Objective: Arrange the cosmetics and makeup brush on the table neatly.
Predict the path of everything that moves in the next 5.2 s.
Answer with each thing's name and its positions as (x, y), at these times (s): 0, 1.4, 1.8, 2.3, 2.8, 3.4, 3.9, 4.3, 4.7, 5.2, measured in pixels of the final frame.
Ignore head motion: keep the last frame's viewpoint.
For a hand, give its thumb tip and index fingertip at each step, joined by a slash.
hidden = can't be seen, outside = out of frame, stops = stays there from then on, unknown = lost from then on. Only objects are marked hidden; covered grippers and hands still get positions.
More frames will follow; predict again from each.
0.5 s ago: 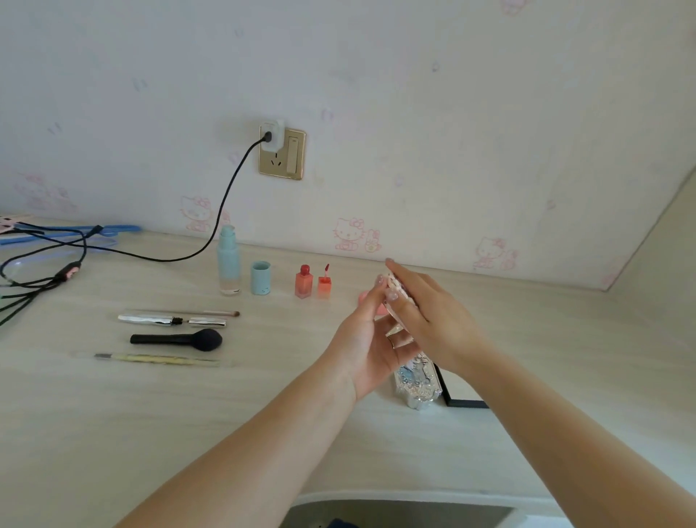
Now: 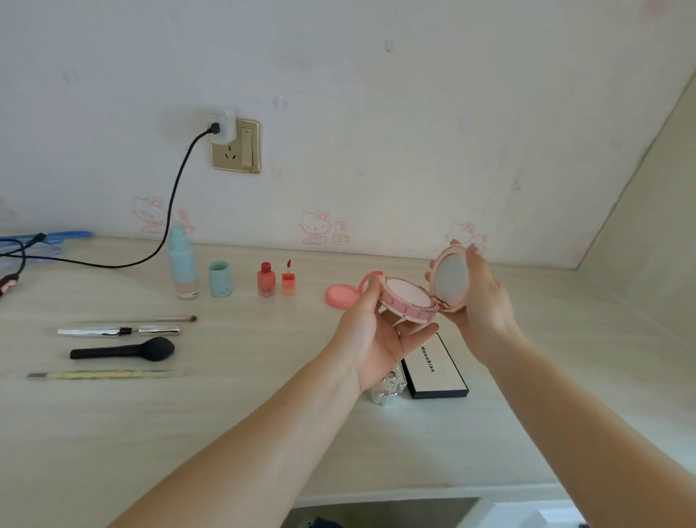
ornate silver eyeshadow palette: (388, 383) (388, 383) (388, 383) (377, 360) (357, 306) (302, 319) (297, 335) (298, 345) (297, 350) (287, 347)
left hand: (382, 275)/(408, 283) (418, 288)/(411, 282) (371, 296)/(374, 287) (372, 336)/(362, 324) (343, 287)/(357, 280) (285, 298)/(316, 295) (261, 322)/(271, 316) (243, 314)/(250, 309) (256, 310)/(261, 312) (358, 291)/(364, 279)
right hand: (467, 248)/(445, 249) (465, 267)/(459, 269) (459, 282)/(456, 266) (378, 406)/(376, 341) (357, 346)/(355, 295) (308, 313)/(302, 288) (334, 322)/(315, 321) (331, 329)/(312, 331) (329, 333)/(312, 342) (441, 295)/(428, 291)

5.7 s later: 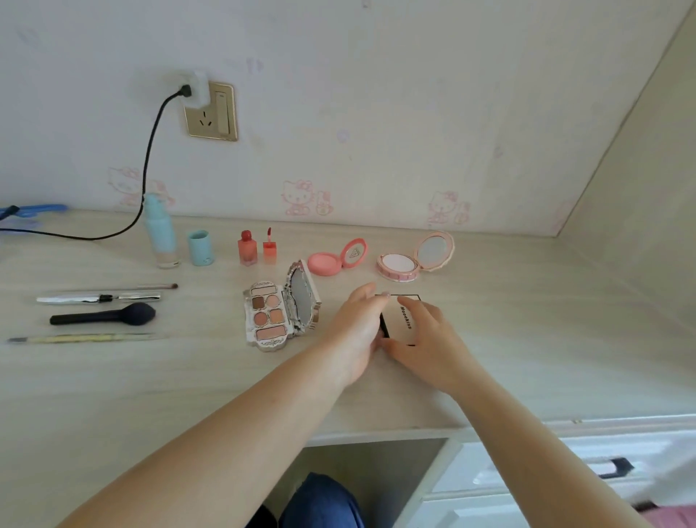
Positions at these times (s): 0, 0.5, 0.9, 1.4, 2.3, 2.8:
black and white contour palette: (401, 320) (401, 294) (392, 295) (390, 306) (387, 318) (388, 319)
left hand: (390, 297)/(378, 281) (390, 283)/(421, 286) (391, 284)/(419, 288) (361, 296)/(385, 292) (376, 297)/(361, 284) (375, 294)/(366, 287)
right hand: (382, 335)/(399, 291) (402, 314)/(404, 271) (400, 302)/(389, 311) (448, 289)/(434, 280) (445, 294)/(436, 276) (445, 304)/(450, 331)

